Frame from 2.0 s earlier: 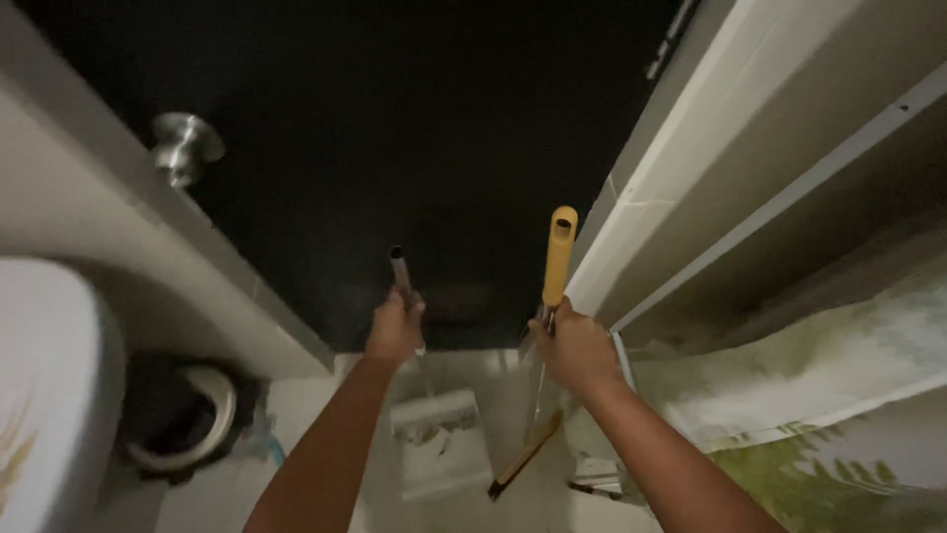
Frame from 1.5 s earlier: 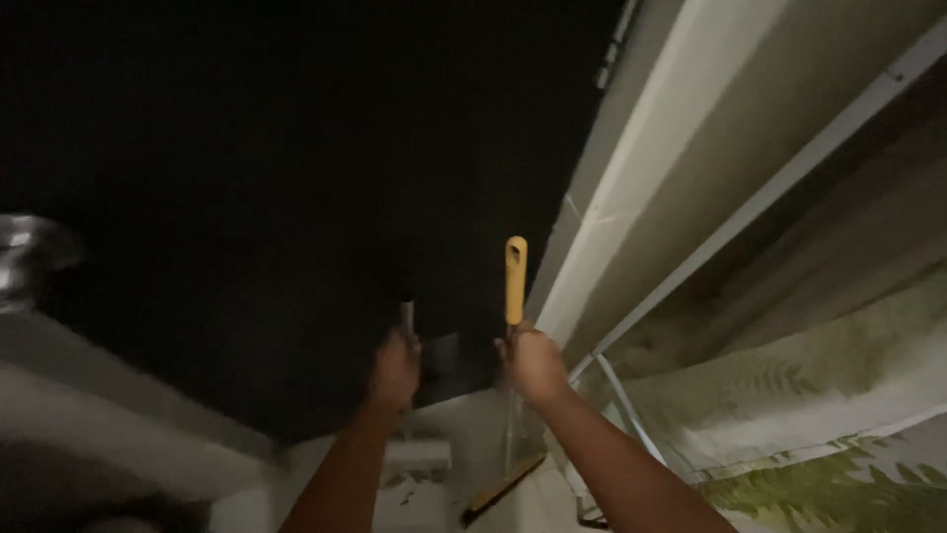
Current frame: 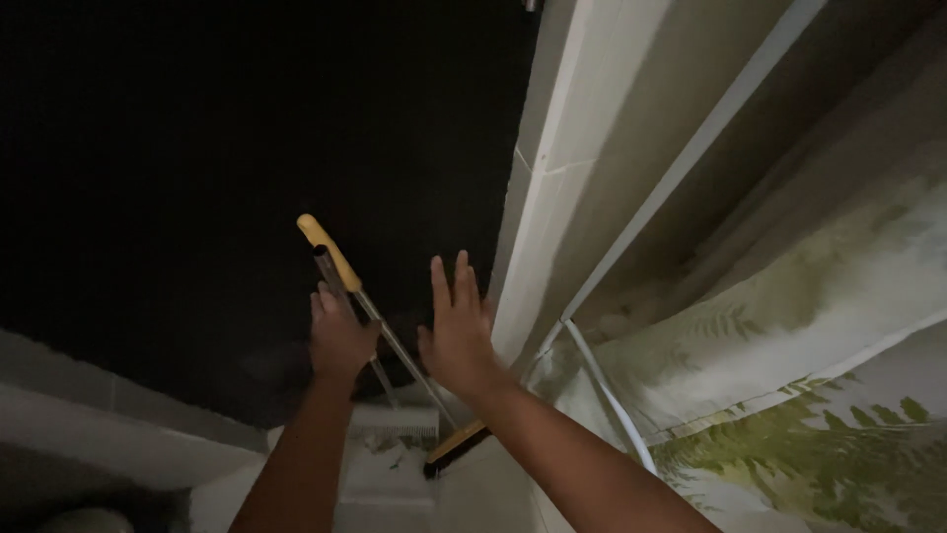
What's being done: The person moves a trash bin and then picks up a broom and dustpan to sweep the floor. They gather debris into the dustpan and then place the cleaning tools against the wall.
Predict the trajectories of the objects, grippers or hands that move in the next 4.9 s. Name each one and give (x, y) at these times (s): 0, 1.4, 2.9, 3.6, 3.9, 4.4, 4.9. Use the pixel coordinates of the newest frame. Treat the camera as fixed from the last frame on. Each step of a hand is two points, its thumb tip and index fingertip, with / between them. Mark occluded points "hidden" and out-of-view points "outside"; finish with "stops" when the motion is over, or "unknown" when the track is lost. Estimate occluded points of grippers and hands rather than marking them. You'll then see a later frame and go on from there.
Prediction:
white long-handled dustpan: (391, 452) (368, 490) stops
small trash bin with gray swing lid: (92, 521) (92, 521) (92, 521) (92, 521) (92, 521) (92, 521) outside
left hand: (383, 321)/(316, 281) outside outside outside outside outside outside
right hand: (422, 327)/(440, 259) (232, 473)/(149, 390) outside outside outside outside outside

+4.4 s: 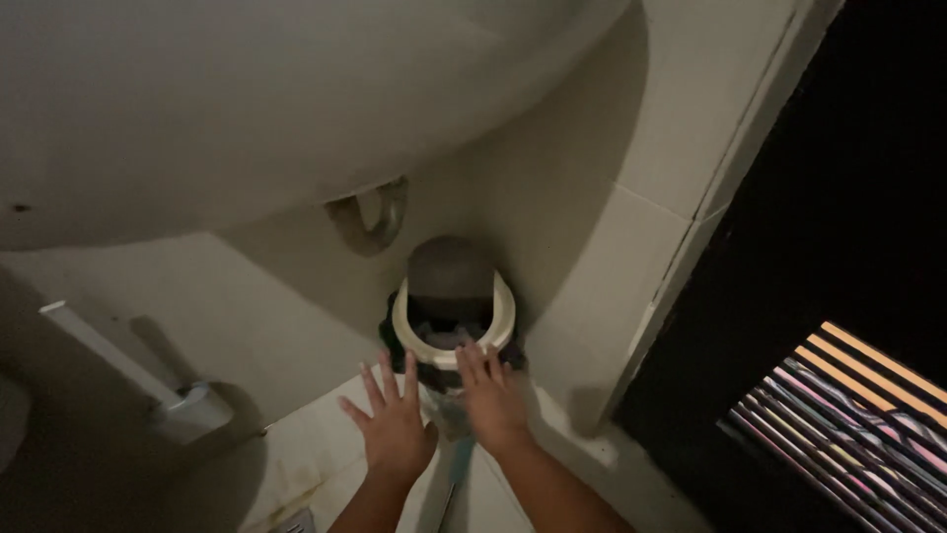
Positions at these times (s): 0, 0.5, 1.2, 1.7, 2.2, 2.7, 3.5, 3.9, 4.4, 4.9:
small trash bin with gray swing lid: (451, 311) (455, 312) (426, 333) (433, 341) (461, 373) (467, 378) (546, 441) outside outside outside
left hand: (432, 429)/(406, 356) (436, 437)/(402, 365) (424, 454)/(395, 382) (426, 453)/(392, 389) (456, 478)/(422, 407) (464, 482)/(426, 406) outside/(411, 423) outside unknown
right hand: (469, 395)/(460, 347) (469, 394)/(457, 351) (477, 387)/(465, 364) (470, 396)/(462, 381) (508, 432)/(508, 428) (498, 465)/(492, 442) outside outside outside outside

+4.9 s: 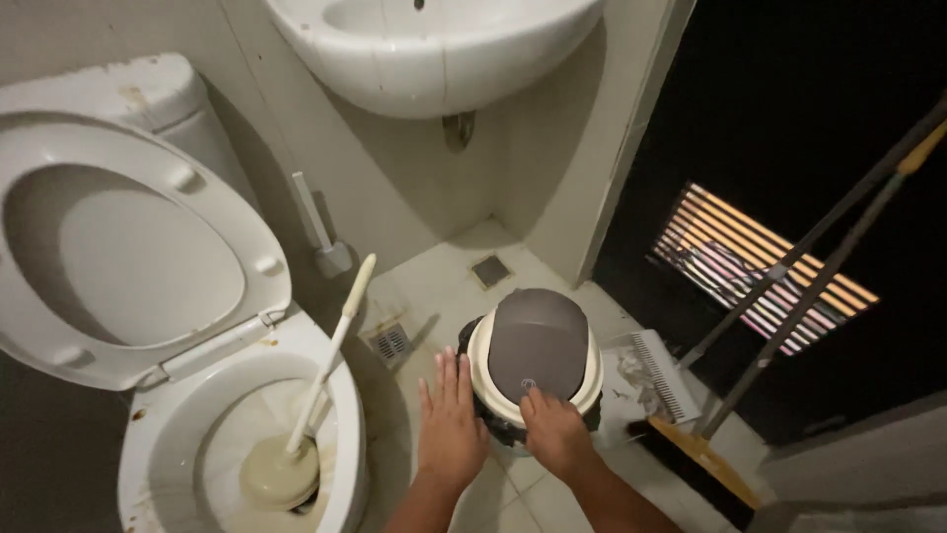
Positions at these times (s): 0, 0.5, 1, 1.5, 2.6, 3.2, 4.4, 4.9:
yellow broom with metal handle: (811, 299) (811, 299) (811, 299) (811, 299) (811, 299) (811, 299) (789, 282) (799, 314)
white long-handled dustpan: (648, 382) (648, 382) (648, 382) (648, 382) (648, 382) (648, 382) (663, 355) (660, 364)
left hand: (476, 421)/(461, 354) (476, 413)/(475, 356) (486, 419)/(486, 356) (511, 416)/(507, 345) (611, 170)/(585, 49) (757, 167)/(732, 6) (780, 144)/(765, 46) (753, 185)/(732, 111)
right hand: (534, 423)/(530, 409) (529, 427)/(528, 414) (535, 437)/(530, 407) (513, 423)/(518, 379) (677, 225)/(771, 41) (861, 200)/outside (836, 171)/(857, 179) (850, 200)/(895, 193)

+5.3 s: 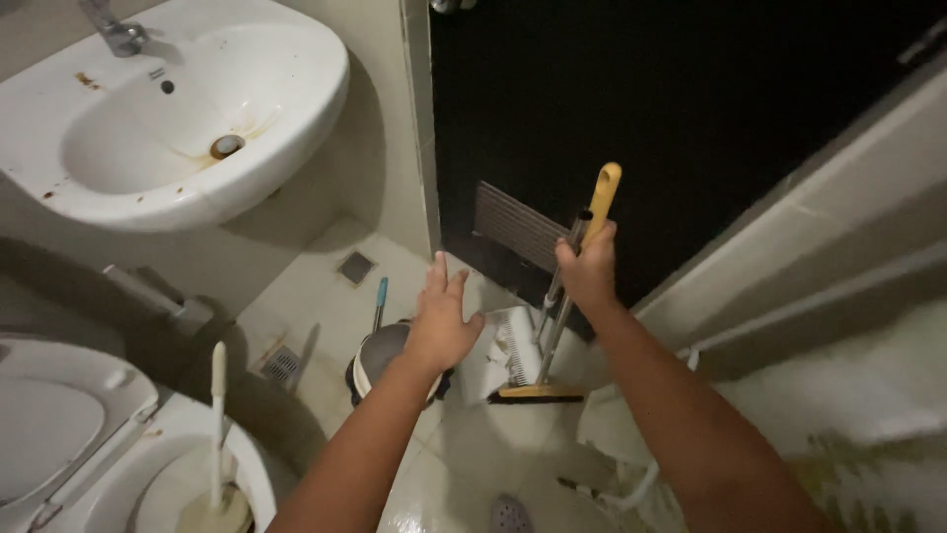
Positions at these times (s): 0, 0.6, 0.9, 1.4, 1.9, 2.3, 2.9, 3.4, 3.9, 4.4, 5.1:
yellow broom with metal handle: (565, 308) (563, 378) (560, 414) (597, 475) (574, 485) outside (532, 530) (500, 436) (483, 422) (475, 383) (462, 274)
white long-handled dustpan: (506, 352) (516, 425) (512, 437) (495, 471) outside outside outside (393, 483) (393, 473) (390, 479) (375, 470)
left hand: (479, 318)/(463, 269) (506, 389)/(488, 319) (547, 375)/(538, 316) (513, 400)/(509, 366) (395, 528)/(398, 518) outside outside outside (305, 518)/outside outside outside
right hand: (563, 238)/(593, 223) (538, 289)/(574, 271) (539, 320)/(589, 286) (539, 412)/(578, 361) (538, 436)/(542, 432) outside (554, 521)/outside (466, 403)/(502, 435) (453, 402)/(484, 414) (466, 380)/(477, 382) (440, 307)/(444, 300)

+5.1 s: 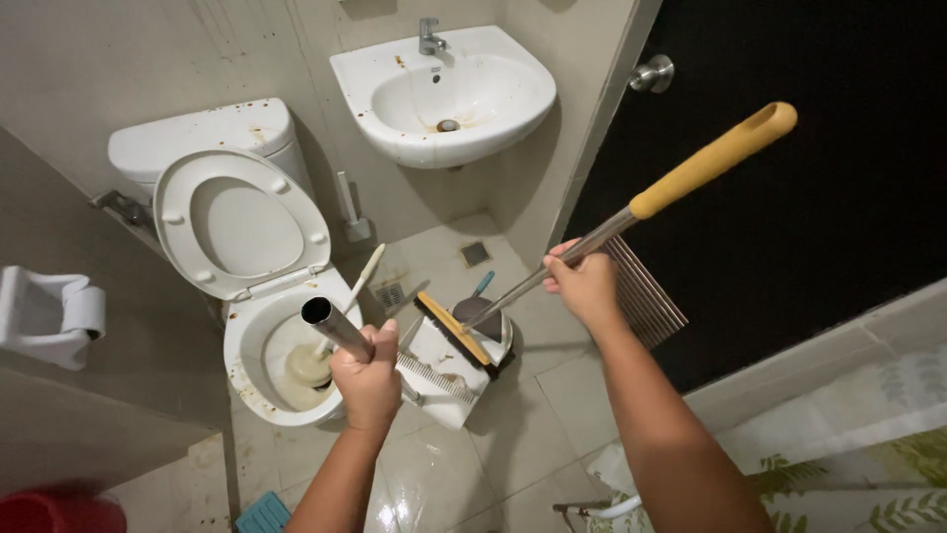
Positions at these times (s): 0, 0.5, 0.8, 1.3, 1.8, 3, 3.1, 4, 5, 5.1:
yellow broom with metal handle: (570, 255) (578, 230) (546, 246) (500, 262) (545, 233) (603, 238) (602, 235) (476, 192) (517, 162) (518, 162)
white long-handled dustpan: (441, 370) (447, 363) (453, 357) (454, 364) (456, 355) (423, 334) (417, 331) (427, 325) (430, 322) (435, 318)
left hand: (392, 326)/(381, 363) (367, 318)/(363, 351) (376, 293)/(375, 324) (397, 280)/(391, 309) (344, 315)/(338, 349) (298, 320)/(277, 361) (300, 315)/(283, 356) (343, 314)/(329, 352) (308, 324)/(307, 358) (303, 322)/(306, 354)
right hand: (548, 258)/(553, 255) (560, 228)/(562, 228) (532, 242)/(534, 244) (474, 276)/(477, 276) (523, 237)/(523, 239) (576, 240)/(578, 239) (580, 236)/(581, 236) (469, 220)/(466, 194) (505, 170)/(515, 155) (507, 171)/(518, 157)

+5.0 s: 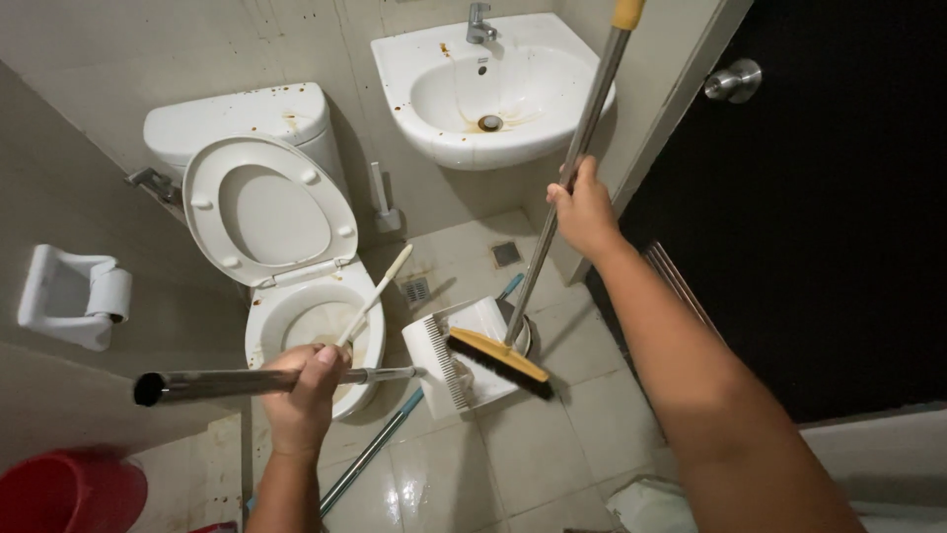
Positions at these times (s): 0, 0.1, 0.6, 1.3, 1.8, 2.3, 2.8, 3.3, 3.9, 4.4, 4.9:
yellow broom with metal handle: (568, 178) (569, 177) (566, 192) (544, 184) (546, 198) (559, 208) (565, 196) (575, 195) (507, 210) (520, 209) (504, 210)
white long-handled dustpan: (456, 358) (462, 355) (465, 357) (460, 357) (461, 373) (465, 358) (464, 382) (466, 376) (472, 379) (447, 382) (444, 379)
left hand: (323, 351)/(319, 388) (317, 351)/(318, 386) (344, 339)/(351, 368) (375, 312)/(374, 345) (353, 308)/(335, 346) (343, 307)/(326, 341) (298, 334)/(276, 375) (291, 335)/(267, 375) (316, 304)/(304, 334) (338, 287)/(316, 320) (332, 285)/(317, 312)
right hand: (554, 186)/(566, 170) (555, 186)/(569, 171) (547, 208)/(572, 194) (526, 201)/(548, 184) (529, 214)/(554, 197) (556, 182)/(571, 165) (559, 173)/(575, 163) (571, 173)/(588, 165) (498, 224)/(516, 200) (506, 231)/(527, 216) (494, 223)/(507, 202)

